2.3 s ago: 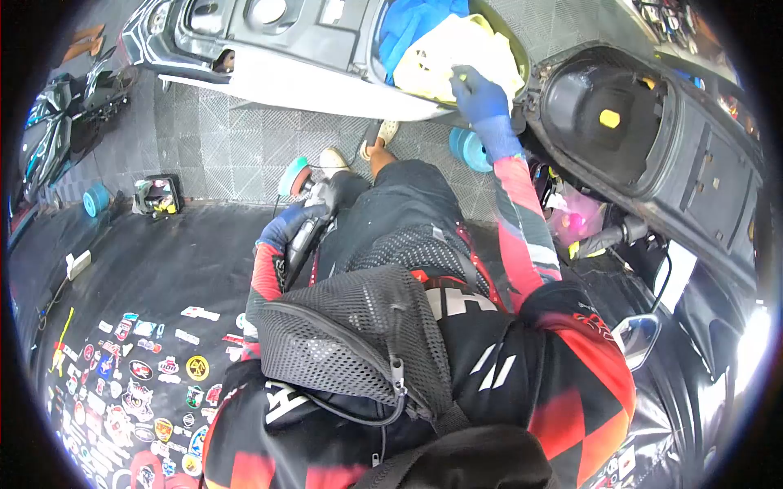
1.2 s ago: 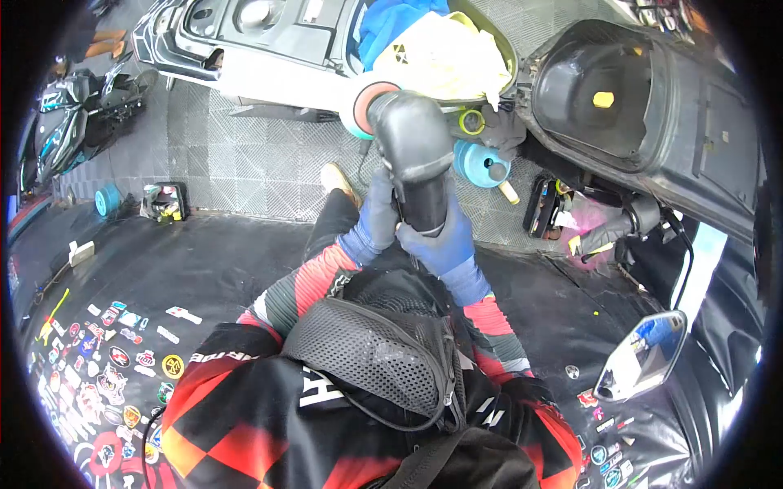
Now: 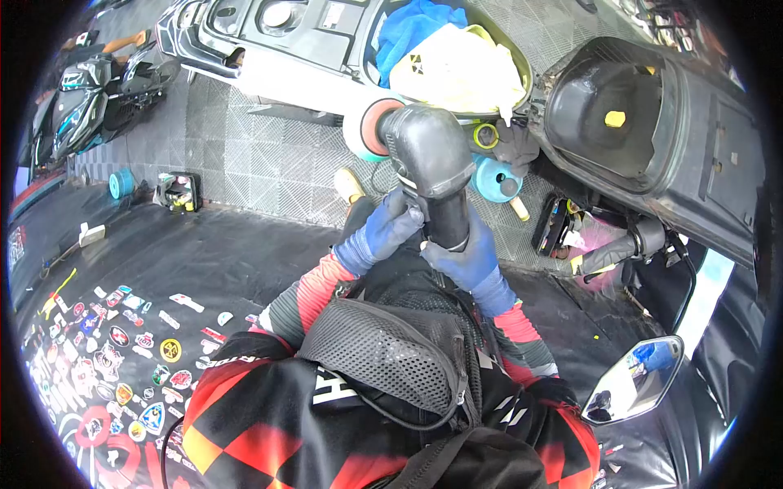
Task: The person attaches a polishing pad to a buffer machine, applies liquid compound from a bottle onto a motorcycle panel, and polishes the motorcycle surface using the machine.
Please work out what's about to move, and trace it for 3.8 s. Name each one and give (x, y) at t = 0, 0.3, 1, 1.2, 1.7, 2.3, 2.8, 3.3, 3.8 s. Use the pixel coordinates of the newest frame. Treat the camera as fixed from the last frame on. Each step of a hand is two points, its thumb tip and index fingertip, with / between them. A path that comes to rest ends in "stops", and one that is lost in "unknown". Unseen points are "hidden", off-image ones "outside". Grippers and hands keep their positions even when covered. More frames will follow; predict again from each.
black rotary polisher with green foam pad: (436, 177) (419, 197) (416, 223) (447, 213) (480, 194) (463, 161) (404, 105) (387, 107) (490, 184)
left hand: (417, 210)/(425, 193) (282, 164)/(365, 128) (326, 157)/(370, 128) (370, 153)/(401, 139) (478, 197)/(479, 192) (469, 142)/(477, 142) (403, 88)/(418, 91) (372, 94)/(393, 91) (485, 181)/(494, 179)
right hand: (426, 242)/(444, 203) (419, 255)/(442, 209) (427, 281)/(444, 232) (447, 280)/(462, 240) (473, 233)/(474, 220) (462, 192)/(461, 187) (404, 131)/(419, 130) (379, 129)/(401, 112) (492, 211)/(491, 199)

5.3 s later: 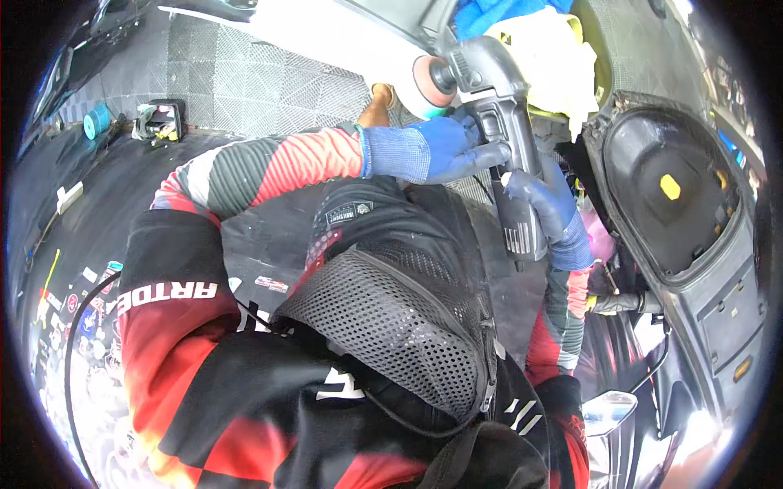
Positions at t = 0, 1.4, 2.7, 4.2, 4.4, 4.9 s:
black rotary polisher with green foam pad: (504, 128) (489, 121) (446, 72) (464, 106) (380, 30) (489, 103)
left hand: (491, 156)/(497, 139) (472, 168)/(495, 155) (439, 132)/(443, 133) (447, 157)/(440, 166) (366, 88)/(379, 104) (485, 145)/(492, 157)
right hand: (510, 172)/(506, 146) (486, 175)/(489, 152) (455, 121)/(460, 102) (458, 158)/(466, 135) (364, 69)/(394, 55) (503, 146)/(499, 137)

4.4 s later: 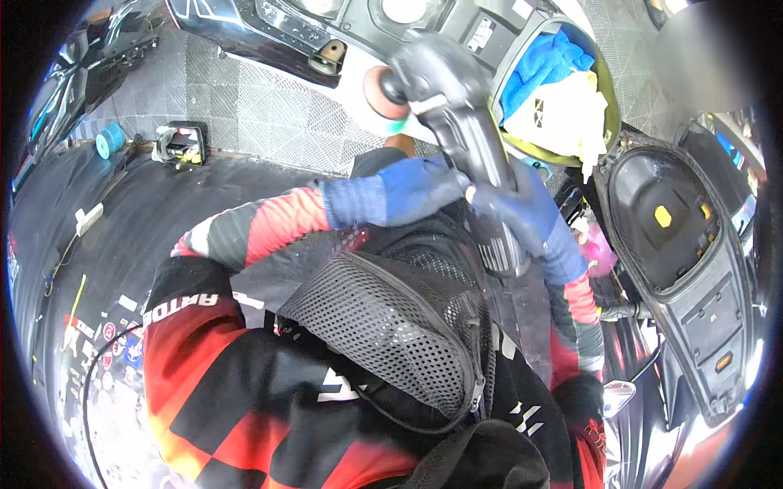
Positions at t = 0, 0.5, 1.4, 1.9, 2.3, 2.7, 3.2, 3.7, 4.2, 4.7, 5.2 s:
black rotary polisher with green foam pad: (467, 134) (531, 180) (483, 133) (547, 209) (526, 191) (543, 204) (535, 189) (554, 197) (550, 212) (549, 212) (551, 185)
left hand: (458, 183)/(459, 188) (527, 215)/(529, 218) (479, 182)/(493, 169) (539, 238)/(541, 227) (518, 223)/(518, 215) (536, 237)/(533, 226) (515, 228)/(530, 210) (551, 227)/(554, 217) (540, 238)/(540, 232) (534, 240)/(538, 234) (548, 203)/(555, 190)
right hand: (473, 187)/(475, 154) (542, 221)/(535, 203) (508, 188)/(503, 172) (542, 242)/(541, 224) (522, 230)/(523, 207) (536, 237)/(540, 214) (539, 227)/(534, 205) (561, 232)/(550, 216) (545, 239)/(544, 222) (541, 242)/(543, 221) (565, 217)/(552, 212)

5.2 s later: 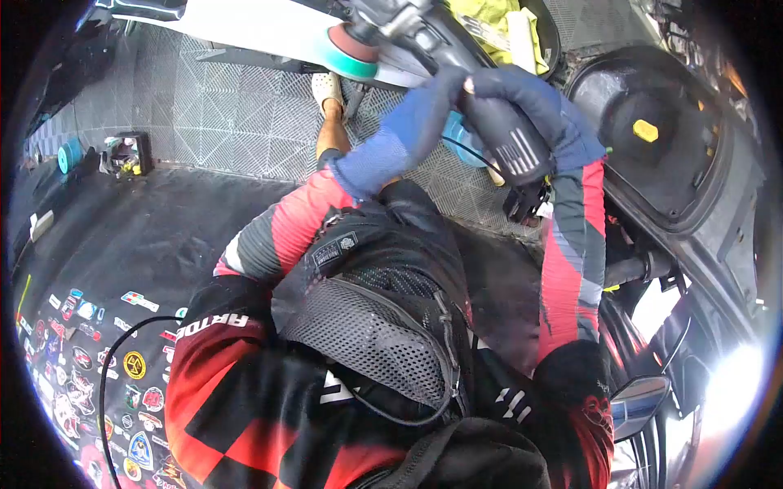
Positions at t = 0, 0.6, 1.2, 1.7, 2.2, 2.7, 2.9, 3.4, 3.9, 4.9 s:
black rotary polisher with green foam pad: (447, 55) (481, 99) outside (421, 78) (425, 62) outside (364, 17) outside (441, 78) (377, 30)
left hand: (454, 89)/(465, 78) (493, 128)/(498, 147) (260, 18)/(294, 16) (419, 139)/(435, 135) (434, 91)/(448, 108) (274, 24)/(296, 19) (361, 53)/(390, 70) (295, 35)/(316, 34) (433, 102)/(436, 136) (363, 12)/(411, 34)
right hand: (476, 80)/(465, 102) (501, 130)/(487, 136) (224, 5)/(255, 6) (421, 129)/(426, 102) (435, 100)/(436, 97) outside/(267, 2) (366, 48)/(376, 66) (319, 15)/(343, 35) (440, 96)/(442, 109) (373, 63)/(395, 69)

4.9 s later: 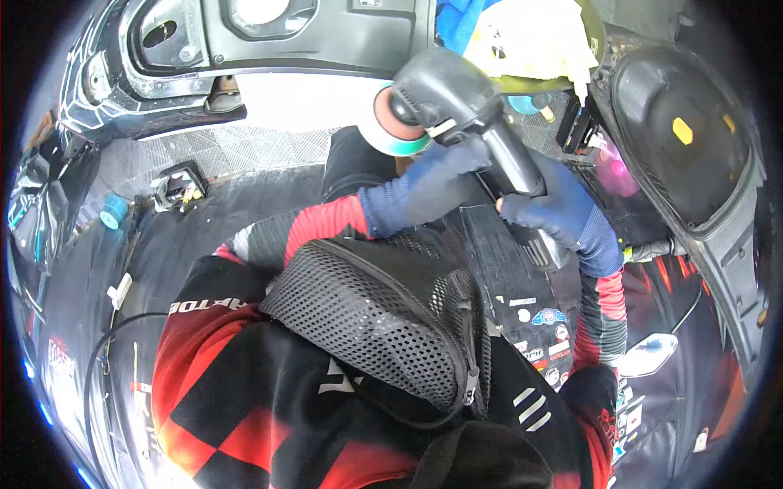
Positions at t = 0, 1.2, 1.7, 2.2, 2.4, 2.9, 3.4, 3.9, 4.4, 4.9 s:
black rotary polisher with green foam pad: (487, 141) (506, 145) (330, 133) (554, 163) (546, 166) (536, 152) (545, 148) (514, 140) (534, 144) (477, 129)
left hand: (483, 145)/(509, 130) (513, 145)/(528, 130) (298, 127)/(336, 74) (556, 148)/(558, 143) (549, 152)/(555, 133) (520, 120)/(531, 107) (538, 129)/(548, 118) (514, 122)/(504, 99) (542, 145)/(532, 115) (465, 123)/(465, 91)
right hand: (503, 204)/(500, 162) (516, 199)/(512, 168) (340, 214)/(356, 150) (556, 198)/(547, 180) (553, 199)/(549, 164) (554, 187)/(537, 150) (559, 187)/(549, 160) (533, 180)/(521, 148) (545, 183)/(537, 163) (492, 173)/(483, 134)

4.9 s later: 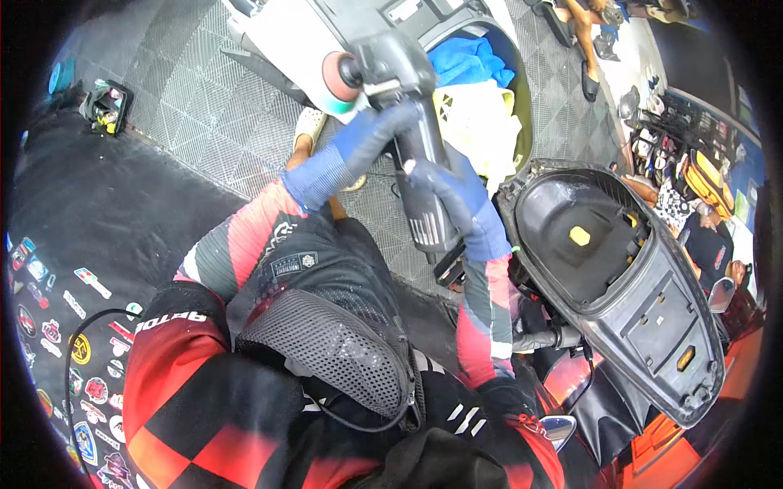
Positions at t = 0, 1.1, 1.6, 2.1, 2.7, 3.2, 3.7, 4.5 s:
black rotary polisher with green foam pad: (414, 128) (433, 177) (438, 197) (443, 202) (438, 181) (472, 215) (454, 174) (457, 210)
left hand: (411, 112)/(417, 104) (442, 179)/(447, 169) (446, 200)/(452, 190) (427, 201)/(433, 203) (435, 151)/(433, 150) (473, 194)/(476, 198) (454, 132)/(455, 131) (449, 217)/(453, 218)
right hand: (413, 162)/(412, 144) (428, 218)/(432, 193) (428, 235)/(430, 216) (447, 236)/(449, 200) (440, 219)/(430, 199) (485, 235)/(469, 220) (463, 194)/(441, 197) (466, 240)/(461, 216)

